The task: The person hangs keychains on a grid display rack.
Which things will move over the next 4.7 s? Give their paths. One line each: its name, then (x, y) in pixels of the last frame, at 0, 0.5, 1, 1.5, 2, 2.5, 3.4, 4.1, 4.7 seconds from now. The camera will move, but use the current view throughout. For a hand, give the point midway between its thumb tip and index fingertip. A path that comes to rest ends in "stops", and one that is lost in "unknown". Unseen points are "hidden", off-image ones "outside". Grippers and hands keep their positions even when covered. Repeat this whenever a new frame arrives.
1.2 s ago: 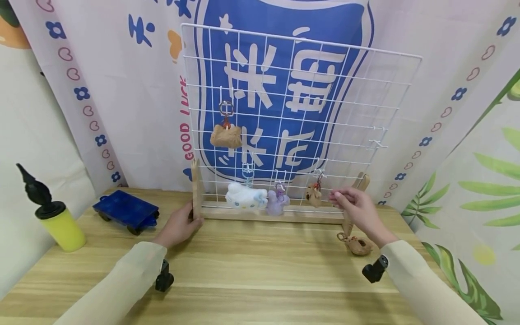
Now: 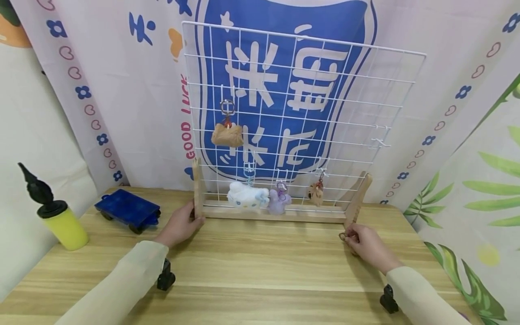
brown capybara plush keychain: hidden hidden hidden (355, 259) (354, 260) (353, 260) (335, 247) (351, 220) (368, 185)
right hand: (337, 237) (336, 240) (335, 241) (336, 239) (336, 239) (337, 239) (337, 228) (348, 198) (367, 166)

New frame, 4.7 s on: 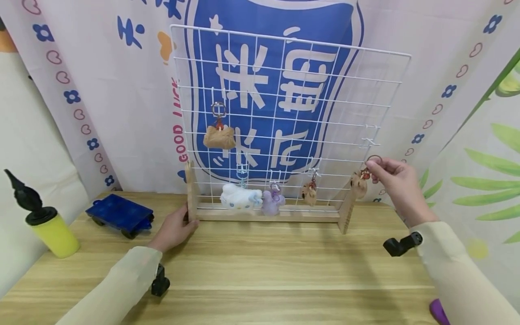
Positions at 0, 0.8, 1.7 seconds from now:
brown capybara plush keychain: (359, 184) (360, 172) (361, 173)
right hand: (358, 165) (360, 151) (362, 151)

